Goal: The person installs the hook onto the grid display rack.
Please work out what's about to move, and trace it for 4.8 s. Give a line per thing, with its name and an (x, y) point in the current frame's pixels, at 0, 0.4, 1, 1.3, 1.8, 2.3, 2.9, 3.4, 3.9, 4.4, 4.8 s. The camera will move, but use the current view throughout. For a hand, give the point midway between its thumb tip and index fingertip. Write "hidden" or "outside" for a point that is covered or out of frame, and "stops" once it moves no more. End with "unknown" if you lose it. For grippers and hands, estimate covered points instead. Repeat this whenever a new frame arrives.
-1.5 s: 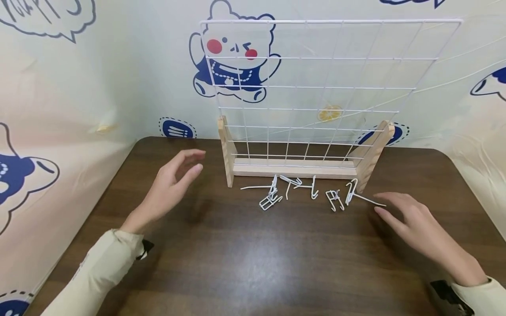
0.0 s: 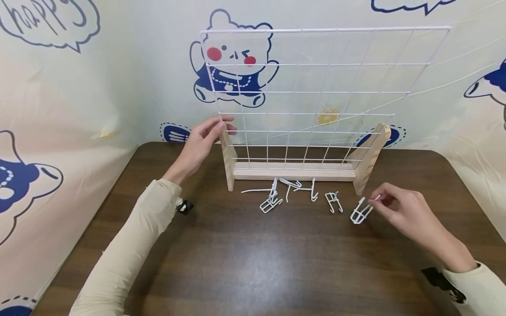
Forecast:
white wire hook: (363, 211) (355, 210) (359, 203) (359, 198) (363, 189) (369, 177) (377, 161) (392, 145) (399, 124) (411, 96) (421, 82)
right hand: (365, 203) (354, 204) (356, 200) (357, 197) (363, 189) (373, 179) (383, 163) (401, 148) (411, 127) (421, 95) (432, 78)

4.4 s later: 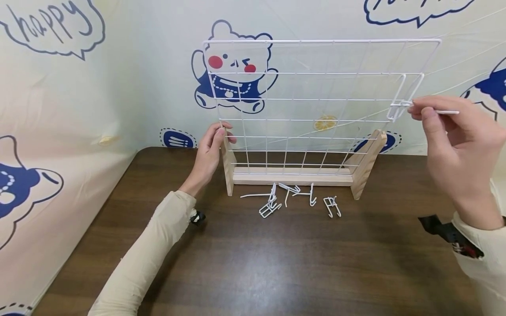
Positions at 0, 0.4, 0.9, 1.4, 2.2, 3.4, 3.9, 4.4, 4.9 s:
white wire hook: (405, 104) (415, 90) (403, 92) (395, 98) (399, 97) stops
right hand: (414, 103) (424, 87) (410, 88) (394, 110) (393, 136) (333, 199) (326, 203) (327, 207) (329, 209)

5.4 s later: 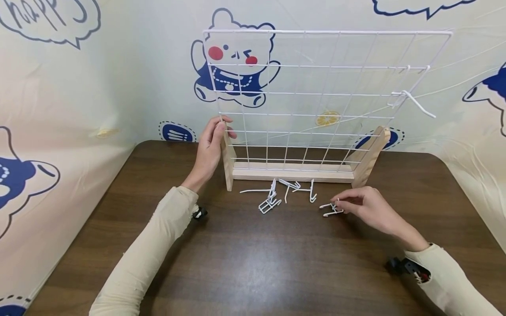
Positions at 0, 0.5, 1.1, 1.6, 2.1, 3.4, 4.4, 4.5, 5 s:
white wire hook: (332, 208) (335, 212) (341, 216) (337, 211) (328, 202) (324, 168) (329, 124) (325, 118) (313, 91)
right hand: (327, 204) (331, 208) (333, 205) (332, 207) (328, 200) (322, 174) (324, 130) (320, 122) (307, 93)

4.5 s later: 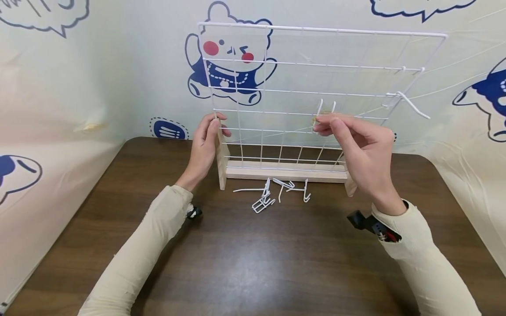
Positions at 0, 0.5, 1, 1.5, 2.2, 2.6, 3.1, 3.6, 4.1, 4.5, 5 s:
white wire hook: (323, 117) (312, 88) (314, 71) (310, 82) stops
white wire hook: (305, 190) (305, 190) (305, 190) (305, 190) (305, 190) (305, 190) (305, 190) (305, 190) (305, 190) (304, 196) (308, 201)
right hand: (318, 121) (306, 91) (306, 74) (299, 88) (303, 124) (306, 139) (299, 154) (289, 174) (286, 184) (289, 189) (301, 199)

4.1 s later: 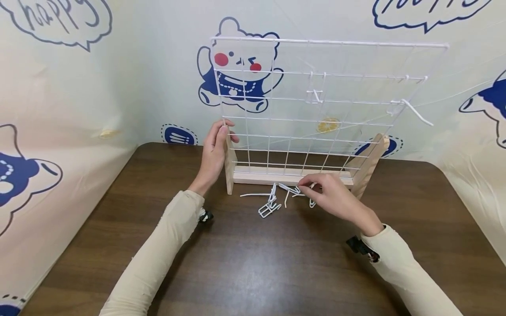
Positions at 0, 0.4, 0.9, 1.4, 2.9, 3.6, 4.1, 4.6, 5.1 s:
white wire hook: (311, 200) (309, 200) (313, 205) (330, 227) (340, 229) (331, 212) (321, 212) (319, 208) (314, 211)
right hand: (292, 189) (295, 193) (307, 203) (314, 209) (321, 213) (324, 209) (319, 211) (316, 205) (311, 207)

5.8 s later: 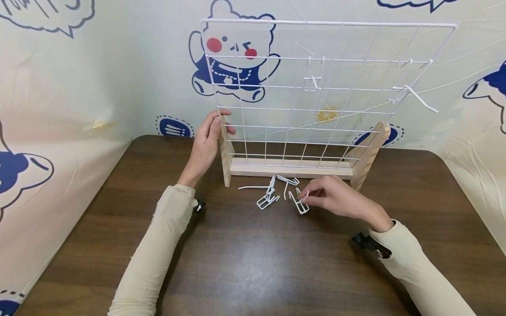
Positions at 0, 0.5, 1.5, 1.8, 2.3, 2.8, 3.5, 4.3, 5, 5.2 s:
white wire hook: (300, 202) (299, 201) (304, 199) (301, 195) (305, 201) (304, 189) (283, 175) (251, 128) (252, 89) (250, 83)
right hand: (294, 202) (292, 199) (293, 188) (294, 188) (294, 191) (292, 185) (275, 161) (244, 129) (238, 96) (237, 91)

